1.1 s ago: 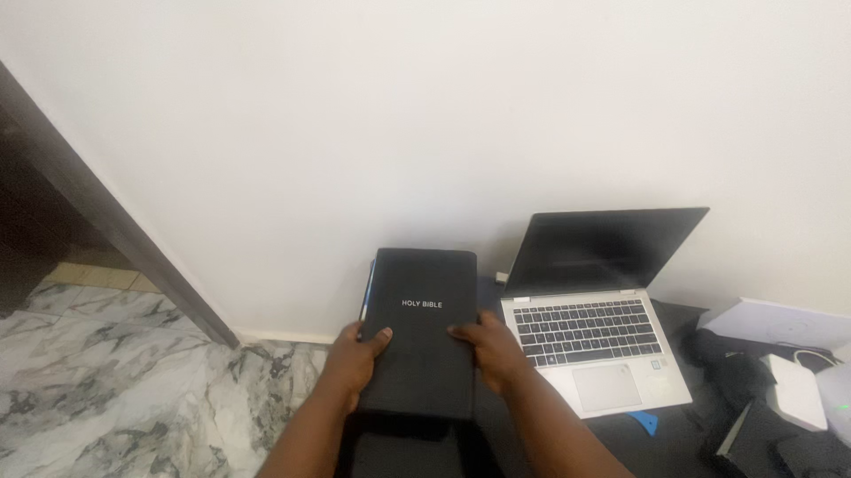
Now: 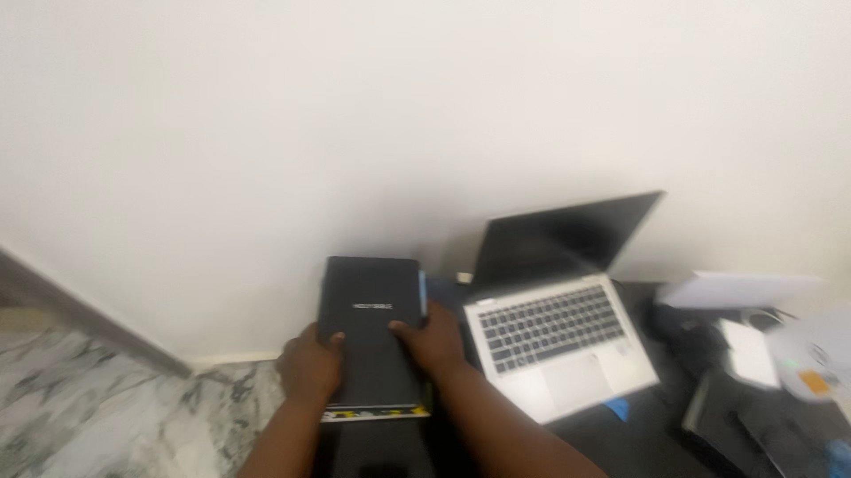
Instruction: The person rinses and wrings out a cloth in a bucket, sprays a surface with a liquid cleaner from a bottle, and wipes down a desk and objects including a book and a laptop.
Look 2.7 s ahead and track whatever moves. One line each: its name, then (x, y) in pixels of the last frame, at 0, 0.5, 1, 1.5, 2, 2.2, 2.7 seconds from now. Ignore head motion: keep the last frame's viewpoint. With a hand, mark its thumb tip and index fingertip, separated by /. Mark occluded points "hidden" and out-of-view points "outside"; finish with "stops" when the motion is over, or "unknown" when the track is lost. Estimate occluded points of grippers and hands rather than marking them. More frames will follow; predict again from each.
open silver laptop: (548, 312) (548, 312) (548, 312) (564, 318) (565, 306) (554, 306) (548, 310)
left hand: (341, 336)/(315, 329) (391, 368)/(367, 329) (394, 366)/(367, 331) (502, 408)/(473, 376) (494, 359)/(470, 359) (477, 330)/(482, 342) (483, 312)/(497, 324)
right hand: (392, 328)/(413, 315) (401, 439)/(415, 394) outside/(460, 469) (556, 456)/(552, 433) (616, 351)/(611, 353) (624, 327)/(626, 330) (616, 302)/(610, 315)

